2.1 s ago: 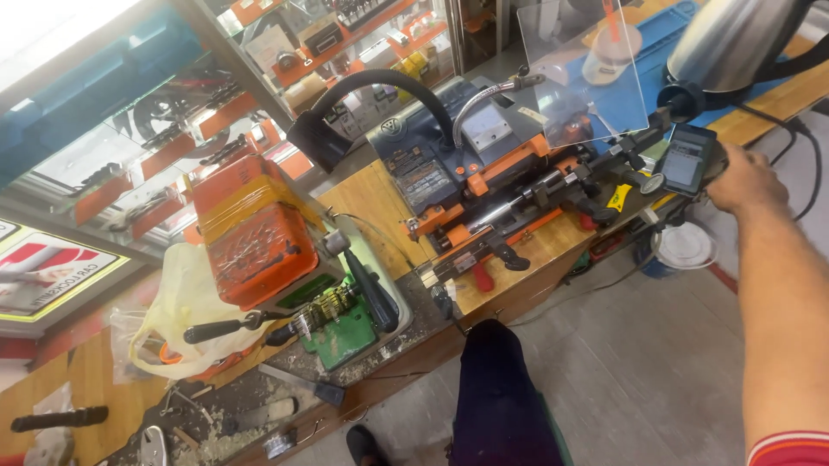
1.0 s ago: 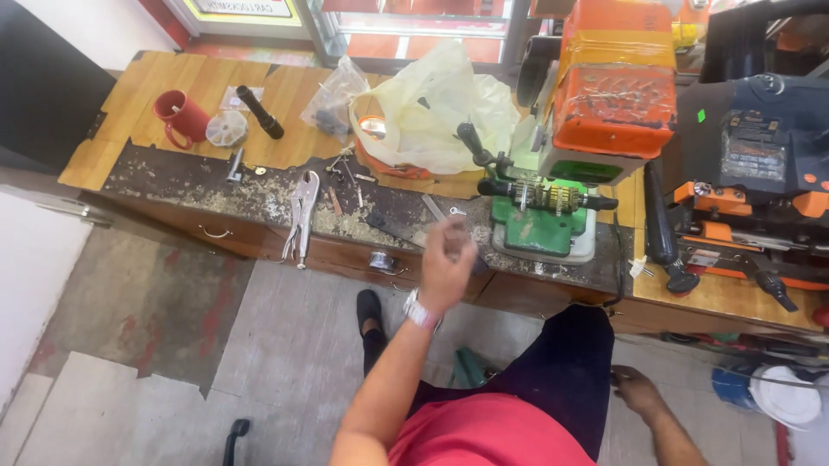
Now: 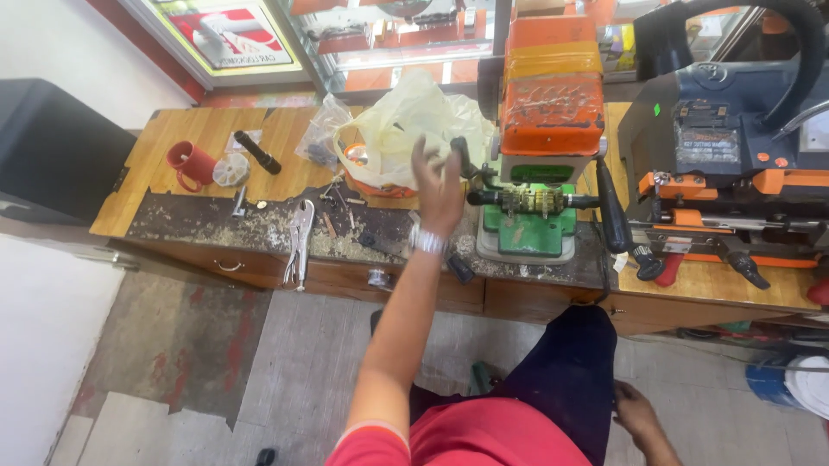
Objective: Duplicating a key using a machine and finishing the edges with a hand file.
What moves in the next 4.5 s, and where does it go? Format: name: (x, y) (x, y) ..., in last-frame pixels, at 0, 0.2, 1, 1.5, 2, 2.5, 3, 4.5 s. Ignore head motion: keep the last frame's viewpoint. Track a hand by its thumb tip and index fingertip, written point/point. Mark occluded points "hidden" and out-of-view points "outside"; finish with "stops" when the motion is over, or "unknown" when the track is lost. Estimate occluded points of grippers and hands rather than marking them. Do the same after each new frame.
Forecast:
left hand: (459, 153)/(431, 141) (487, 227)/(484, 229) (529, 213)/(544, 230) (527, 216)/(544, 227) (530, 222)/(541, 227) (529, 221)/(540, 227) (539, 220)/(551, 225) (545, 211)/(559, 216)
right hand: (608, 388)/(609, 383) (616, 357)/(616, 348) (594, 241)/(594, 227) (578, 213)/(581, 205) (587, 214)/(585, 214) (595, 216)/(593, 216) (595, 213)/(593, 211) (608, 207)/(601, 208)

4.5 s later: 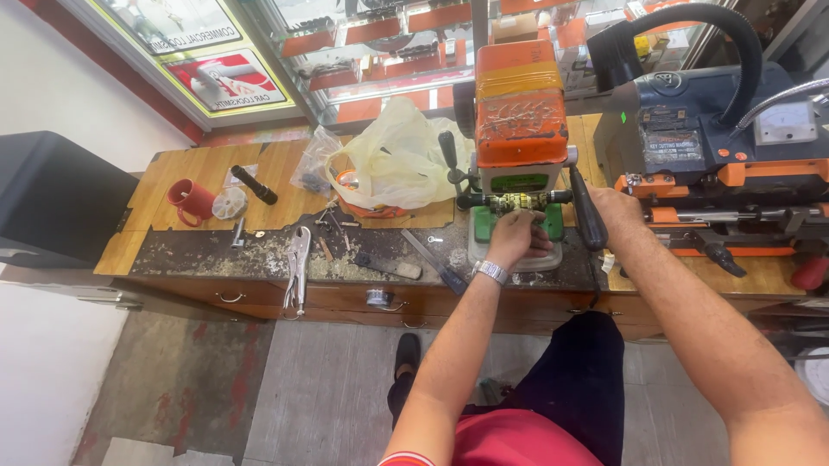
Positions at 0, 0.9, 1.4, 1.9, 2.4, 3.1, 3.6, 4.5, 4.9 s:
right hand: (590, 207)/(583, 209) (579, 212)/(583, 204) (580, 208)/(584, 207) (582, 211)/(586, 216) (582, 213)/(586, 217) (582, 213)/(589, 220) (570, 217)/(586, 222) stops

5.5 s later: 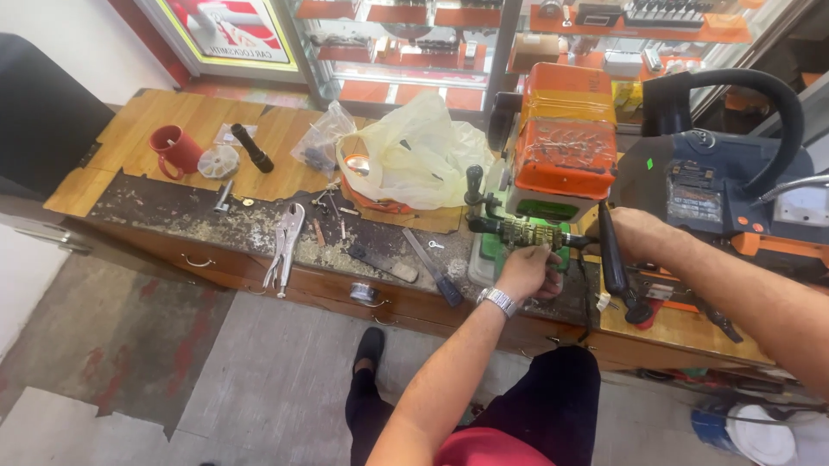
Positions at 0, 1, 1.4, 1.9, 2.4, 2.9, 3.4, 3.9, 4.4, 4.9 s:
brass key blank: hidden hidden hidden (548, 254) (547, 255) (543, 275) (544, 284) (543, 295) (537, 242) (455, 345)
left hand: (545, 246)/(560, 263) (546, 248)/(562, 262) (545, 246)/(561, 260) (541, 248)/(551, 256) (541, 261)/(545, 270) (540, 291)/(528, 299) (540, 297)/(528, 305) (540, 294)/(554, 312) (535, 245)/(547, 260) (452, 352)/(459, 361)
right hand: (584, 250)/(592, 247) (588, 261)/(593, 229) (603, 253)/(602, 238) (600, 261)/(593, 254) (630, 269)/(606, 230) (606, 307)/(615, 295) (565, 298)/(558, 290) (553, 288)/(543, 286) (556, 289)/(551, 280) (495, 329)/(489, 323)

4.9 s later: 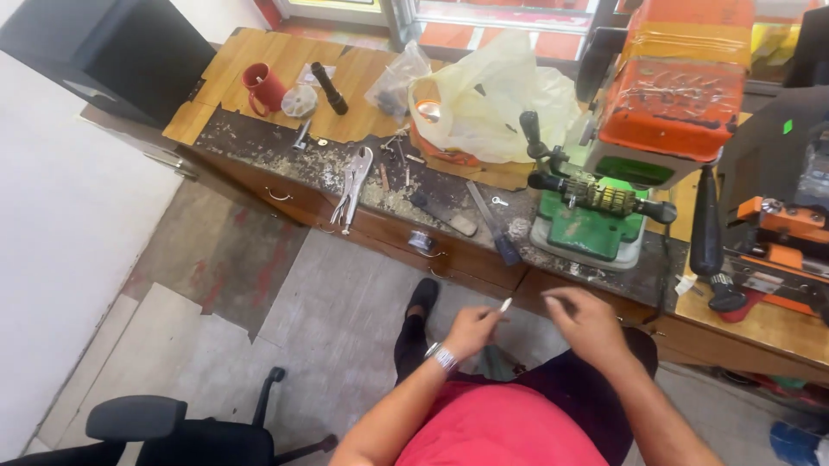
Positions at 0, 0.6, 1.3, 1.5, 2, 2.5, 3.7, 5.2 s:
brass key blank: (505, 306) (459, 319) (437, 281) (437, 282) (434, 277) (445, 275) (445, 278) (461, 287)
small silver key: (499, 202) (490, 202) hidden hidden hidden (460, 314) hidden (473, 323)
left hand: (501, 312)/(507, 321) (456, 323)/(466, 332) (435, 289)/(444, 289) (434, 288)/(444, 289) (430, 283)/(443, 285) (441, 282)/(455, 289) (446, 288)/(441, 302) (451, 288)/(462, 304)
right hand: (549, 295)/(544, 289) (493, 203)/(499, 204) (499, 206)/(510, 204) (498, 203)/(509, 201) (457, 302)/(465, 298) (455, 314)/(466, 313) (458, 325)/(468, 322) (471, 325)/(479, 324)

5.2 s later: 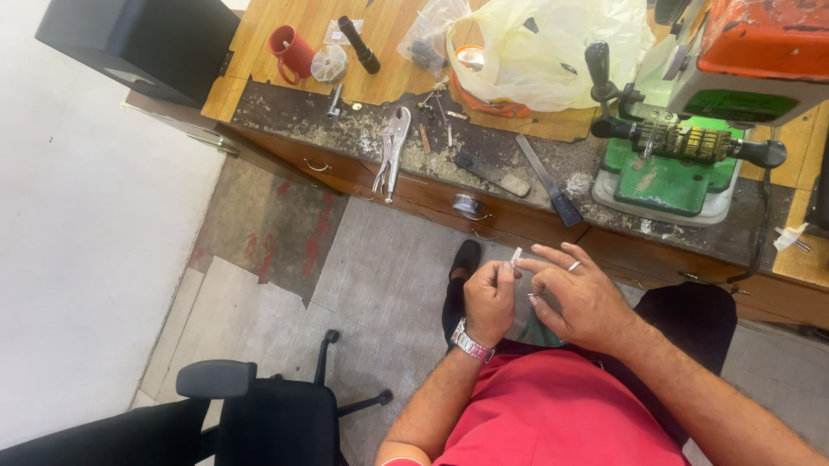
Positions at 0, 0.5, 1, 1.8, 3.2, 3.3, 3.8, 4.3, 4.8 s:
brass key blank: (516, 258) (515, 255) (519, 253) (523, 255) (614, 226) (612, 215) (610, 48) (655, 48) hidden
small silver key: (531, 296) (533, 298) (534, 292) (540, 293) hidden hidden (718, 202) (741, 145) (734, 141)
black carriage lever of key machine: (598, 66) (598, 66) (598, 66) (598, 66) (598, 66) (598, 66) (596, 62) (633, 58) (633, 59)
left hand: (505, 260)/(518, 276) (514, 262)/(504, 279) (519, 264)/(505, 278) (519, 260)/(521, 276) (601, 229)/(614, 245) (599, 217)/(611, 235) (606, 46)/(613, 60) (650, 50)/(656, 68) (647, 50)/(655, 74)

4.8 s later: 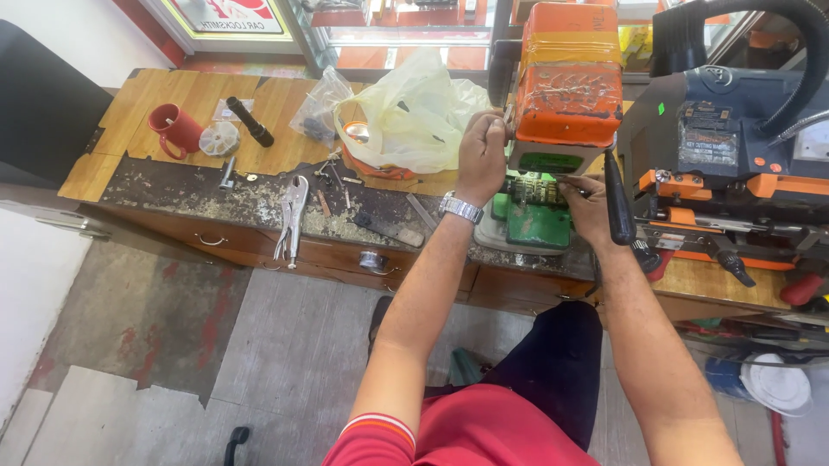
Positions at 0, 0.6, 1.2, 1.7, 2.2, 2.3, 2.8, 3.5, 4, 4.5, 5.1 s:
brass key blank: hidden hidden hidden (563, 211) (560, 201) (560, 201) (555, 199) (564, 191) (564, 190) (566, 190) (568, 199)
left hand: (499, 123)/(508, 140) (501, 125)/(510, 142) (493, 162)/(505, 172) (563, 216)/(561, 225) (561, 209)/(561, 220) (559, 209)/(561, 219) (556, 228)/(552, 220) (548, 216)/(559, 196) (548, 212)/(557, 193) (541, 214)/(561, 196) (561, 218)/(557, 204)
right hand: (567, 184)/(565, 177) (598, 194)/(601, 175) (595, 222)/(603, 191) (568, 234)/(573, 209) (563, 223)/(566, 205) (563, 219)/(565, 203) (562, 220)/(563, 204) (567, 217)/(565, 202) (568, 212)/(565, 199) (569, 214)/(566, 202) (597, 203)/(604, 191)

